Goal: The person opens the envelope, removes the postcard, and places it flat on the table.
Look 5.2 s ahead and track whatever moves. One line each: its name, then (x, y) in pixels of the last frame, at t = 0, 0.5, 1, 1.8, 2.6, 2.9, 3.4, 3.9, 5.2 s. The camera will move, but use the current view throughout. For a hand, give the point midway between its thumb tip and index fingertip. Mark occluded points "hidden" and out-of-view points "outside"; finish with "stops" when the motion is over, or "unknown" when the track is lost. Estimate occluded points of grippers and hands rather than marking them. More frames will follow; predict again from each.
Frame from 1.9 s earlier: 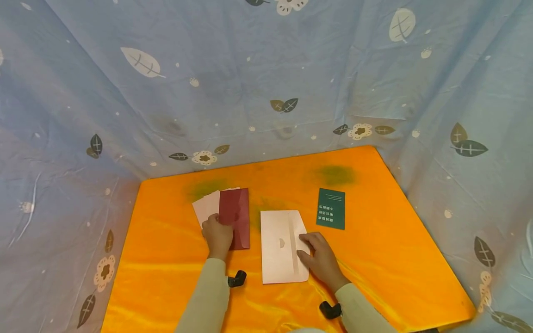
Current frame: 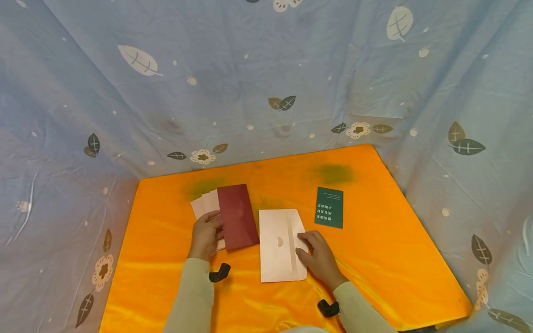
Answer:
dark red envelope: (238, 216) (239, 214) (237, 210) (251, 216) (273, 236) (275, 244) stops
left hand: (223, 215) (224, 214) (220, 211) (234, 216) (257, 234) (259, 240) (261, 244) (258, 242) (281, 260)

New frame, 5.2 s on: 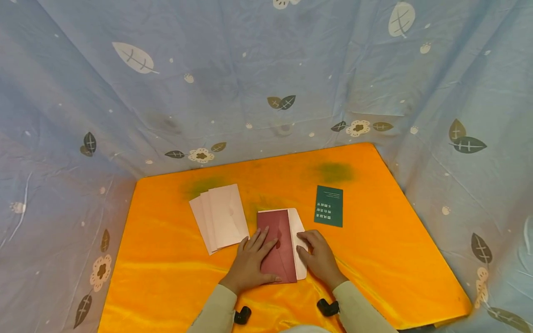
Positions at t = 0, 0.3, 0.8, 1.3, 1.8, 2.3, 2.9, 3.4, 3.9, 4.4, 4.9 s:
right hand: (299, 243) (299, 243) (295, 245) (287, 247) (283, 252) (283, 252) (283, 253) (282, 253) (283, 253) (288, 251) (289, 252)

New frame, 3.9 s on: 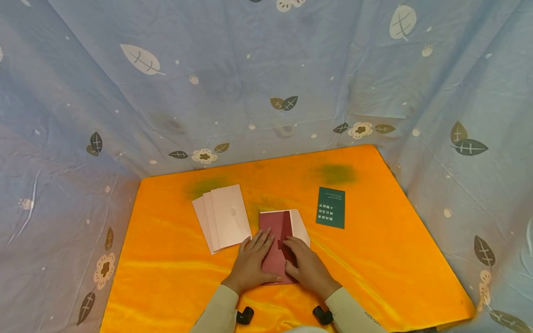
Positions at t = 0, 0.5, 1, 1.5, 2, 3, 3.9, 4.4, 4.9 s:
right hand: (285, 253) (290, 252) (292, 252) (300, 250) stops

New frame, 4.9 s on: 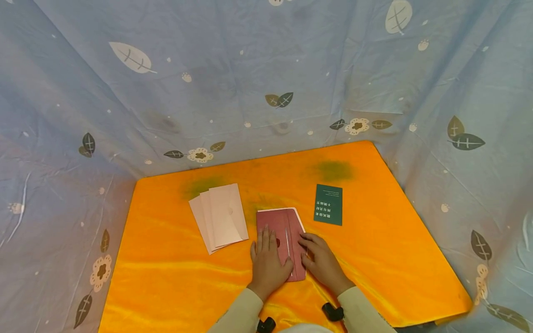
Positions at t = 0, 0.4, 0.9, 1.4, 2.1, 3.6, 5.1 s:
left hand: (284, 245) (285, 245) (286, 246) (287, 247) (286, 248) (293, 255) (291, 255)
right hand: (301, 248) (300, 248) (300, 248) (301, 248) (299, 246) (300, 228) (287, 232)

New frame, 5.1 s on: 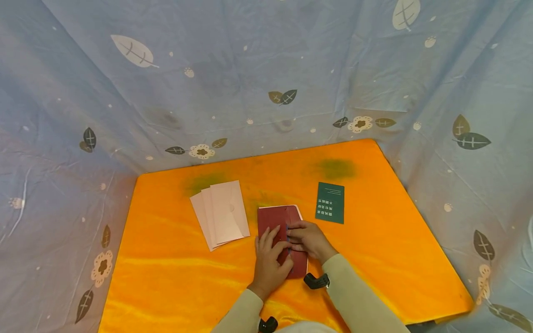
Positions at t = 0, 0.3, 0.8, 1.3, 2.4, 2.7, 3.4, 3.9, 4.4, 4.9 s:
blue postcard with white characters: hidden hidden hidden (288, 235) (289, 239) (291, 243) (294, 241) (297, 237) (301, 233) (304, 230)
right hand: (289, 230) (289, 231) (289, 233) (290, 232) (292, 233) (299, 229) (307, 225) (312, 221) (318, 218) (321, 215)

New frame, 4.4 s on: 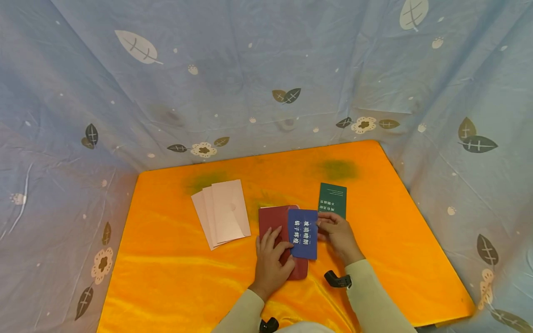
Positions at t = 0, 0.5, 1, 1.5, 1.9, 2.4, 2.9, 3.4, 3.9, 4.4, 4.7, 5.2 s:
blue postcard with white characters: (302, 233) (306, 230) (310, 229) (315, 225) (319, 221) (327, 216) (332, 214) stops
right hand: (320, 219) (323, 216) (327, 214) (333, 212) (338, 208) (346, 204) (352, 203) (353, 201) (354, 200) (351, 201) (342, 203) (315, 215)

